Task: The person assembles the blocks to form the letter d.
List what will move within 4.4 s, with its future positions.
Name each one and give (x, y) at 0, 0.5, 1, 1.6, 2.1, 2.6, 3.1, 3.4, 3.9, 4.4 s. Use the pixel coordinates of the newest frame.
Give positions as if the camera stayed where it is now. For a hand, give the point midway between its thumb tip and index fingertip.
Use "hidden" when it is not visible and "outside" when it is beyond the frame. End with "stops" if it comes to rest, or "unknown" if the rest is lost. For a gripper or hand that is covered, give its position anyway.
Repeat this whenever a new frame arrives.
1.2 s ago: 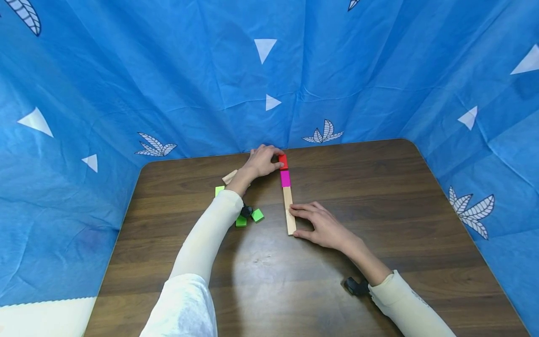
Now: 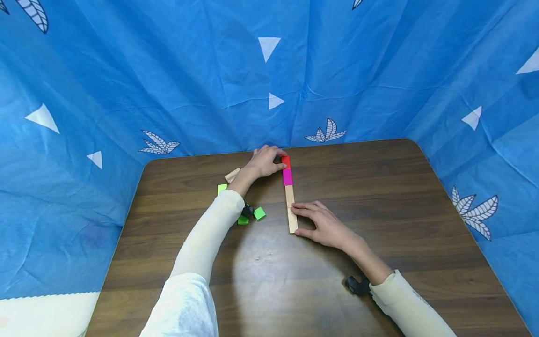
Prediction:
short natural wood block: (233, 175) (233, 175) hidden hidden (236, 174) (236, 173) (236, 171) (238, 166) (252, 169) (266, 171)
left hand: (286, 160) (286, 157) (265, 158) (246, 169) (235, 171) (236, 170) (235, 169) (237, 165) (253, 168) (267, 170)

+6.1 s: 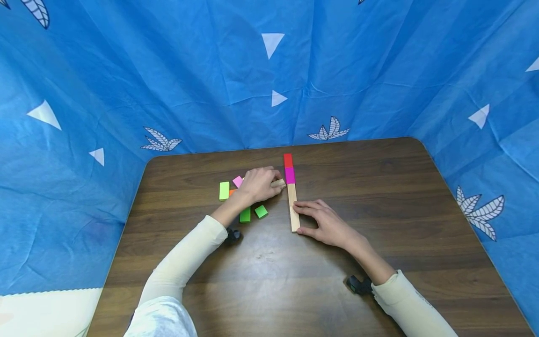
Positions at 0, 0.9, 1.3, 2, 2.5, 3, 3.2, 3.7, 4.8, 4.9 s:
green rectangular block: (245, 215) (245, 215) (245, 215) (245, 215) (245, 215) (245, 215) (245, 215) (248, 212) (229, 199) (226, 198)
small green square block: (261, 212) (261, 212) (261, 212) (261, 212) (261, 212) (261, 212) (261, 212) (260, 211) (239, 195) (238, 194)
lime rectangular block: (224, 190) (224, 190) (224, 190) (224, 190) (224, 190) (224, 190) (224, 190) (224, 190) (215, 180) (211, 180)
left hand: (280, 185) (282, 185) (281, 185) (280, 186) (266, 182) (249, 191) (257, 205) (259, 212) (234, 197) (232, 195)

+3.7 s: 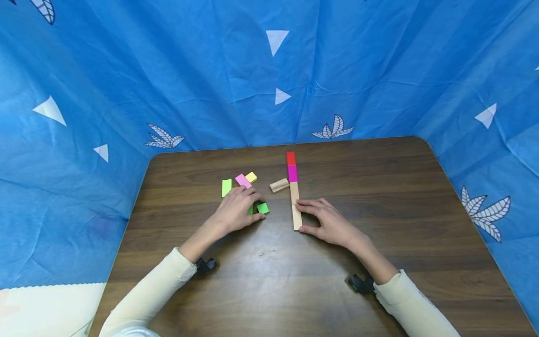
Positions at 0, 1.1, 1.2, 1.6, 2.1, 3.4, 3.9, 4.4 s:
green rectangular block: (250, 210) (232, 197) (228, 196) (223, 196) (225, 202) (228, 199) (239, 196) (247, 195)
small green square block: (263, 209) (242, 193) (240, 192) (239, 191) (239, 191) (239, 191) hidden hidden
lime rectangular block: (227, 187) (218, 178) (214, 177) (210, 177) (207, 183) stops
left hand: (262, 211) (237, 195) (234, 193) (229, 194) (229, 202) (225, 200) (238, 196) (245, 196)

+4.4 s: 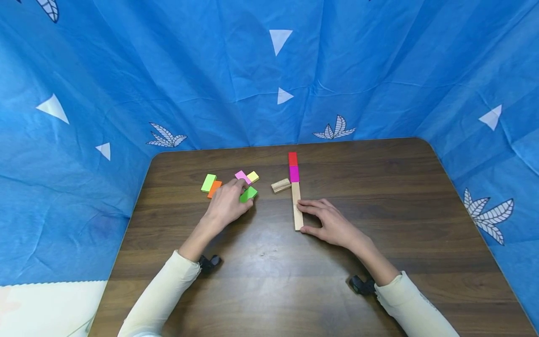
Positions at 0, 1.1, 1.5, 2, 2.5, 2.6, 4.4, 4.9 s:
green rectangular block: (248, 195) (258, 196) (260, 195) (260, 197) (260, 196) (260, 195) (264, 195) (265, 196)
left hand: (246, 196) (257, 197) (259, 196) (259, 194) (260, 195) (260, 195) (265, 195) (260, 193)

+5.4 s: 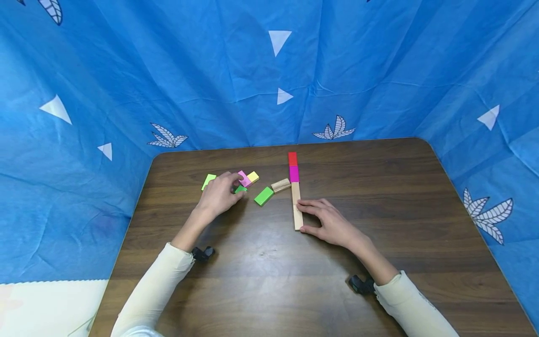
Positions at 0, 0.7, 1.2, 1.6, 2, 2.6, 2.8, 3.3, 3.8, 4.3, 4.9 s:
light pink rectangular block: (243, 178) (243, 178) (244, 178) (244, 178) (241, 175) (238, 177) (237, 178) (237, 185) (238, 195) (240, 203) (243, 212)
left hand: (242, 187) (244, 178) (245, 179) (243, 178) (240, 175) (237, 176) (237, 178) (238, 186) (239, 196) (240, 204) (244, 214)

